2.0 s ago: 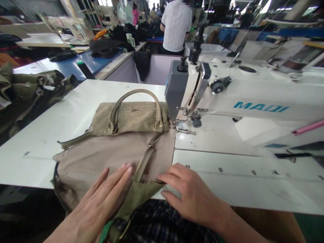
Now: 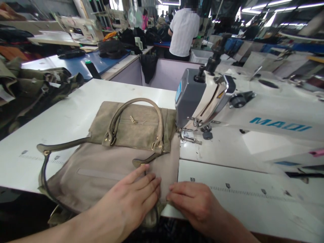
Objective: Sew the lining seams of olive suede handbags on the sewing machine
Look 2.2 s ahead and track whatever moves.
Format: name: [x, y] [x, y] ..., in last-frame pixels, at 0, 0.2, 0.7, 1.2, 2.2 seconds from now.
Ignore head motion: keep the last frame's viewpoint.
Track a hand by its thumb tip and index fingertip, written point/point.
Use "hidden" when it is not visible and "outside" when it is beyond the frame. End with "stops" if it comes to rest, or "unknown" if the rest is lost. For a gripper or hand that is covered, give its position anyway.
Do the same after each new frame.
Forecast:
olive suede handbag: [122, 155] [125, 148] [137, 131] [141, 119] [122, 119]
left hand: [154, 205]/[162, 192] [157, 186]/[167, 176] [163, 165]/[176, 162] [167, 144]/[176, 145] [119, 131]/[131, 115]
right hand: [173, 199]/[166, 205] [178, 186]/[171, 188] [182, 168]/[171, 162] [182, 158]/[175, 145] [181, 160]/[175, 147]

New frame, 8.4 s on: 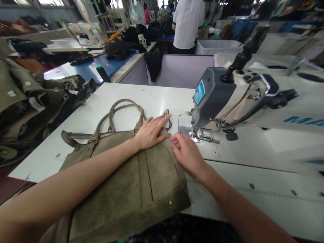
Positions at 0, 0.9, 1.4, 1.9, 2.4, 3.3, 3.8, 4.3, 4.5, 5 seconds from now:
olive suede handbag: [124, 182] [123, 174] [122, 174] [122, 173] [120, 173] [122, 175] [122, 176] [120, 176] [120, 176] [125, 180]
left hand: [168, 135]/[170, 118] [163, 137]/[171, 133] [167, 135]/[168, 132] [167, 139]/[170, 133] [168, 141]/[169, 133] [172, 139]/[167, 134] [172, 139]/[167, 134] [172, 139]/[167, 134] [171, 138]/[167, 134] [175, 135]/[172, 132]
right hand: [175, 146]/[171, 143] [180, 188]/[170, 183] [183, 189]/[167, 182] [179, 185]/[168, 188] [174, 188]/[165, 183] [170, 196]/[158, 184] [174, 203]/[162, 187] [171, 201]/[162, 192] [170, 201]/[162, 191] [184, 196]/[171, 187]

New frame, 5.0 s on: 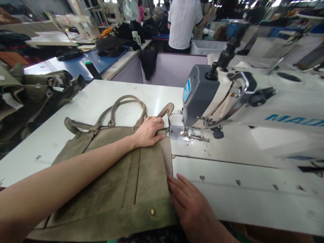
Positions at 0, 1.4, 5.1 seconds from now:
olive suede handbag: [111, 181] [140, 161] [119, 182]
left hand: [166, 135]/[163, 131] [181, 129]/[180, 128] [174, 200]/[174, 194]
right hand: [172, 195]/[160, 187] [190, 182]/[175, 173] [183, 213]/[168, 207]

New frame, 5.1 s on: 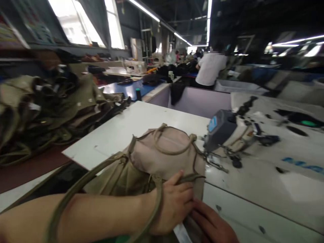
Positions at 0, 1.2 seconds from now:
olive suede handbag: [149, 179] [160, 172]
left hand: [191, 210]/[191, 207] [171, 191]/[197, 194]

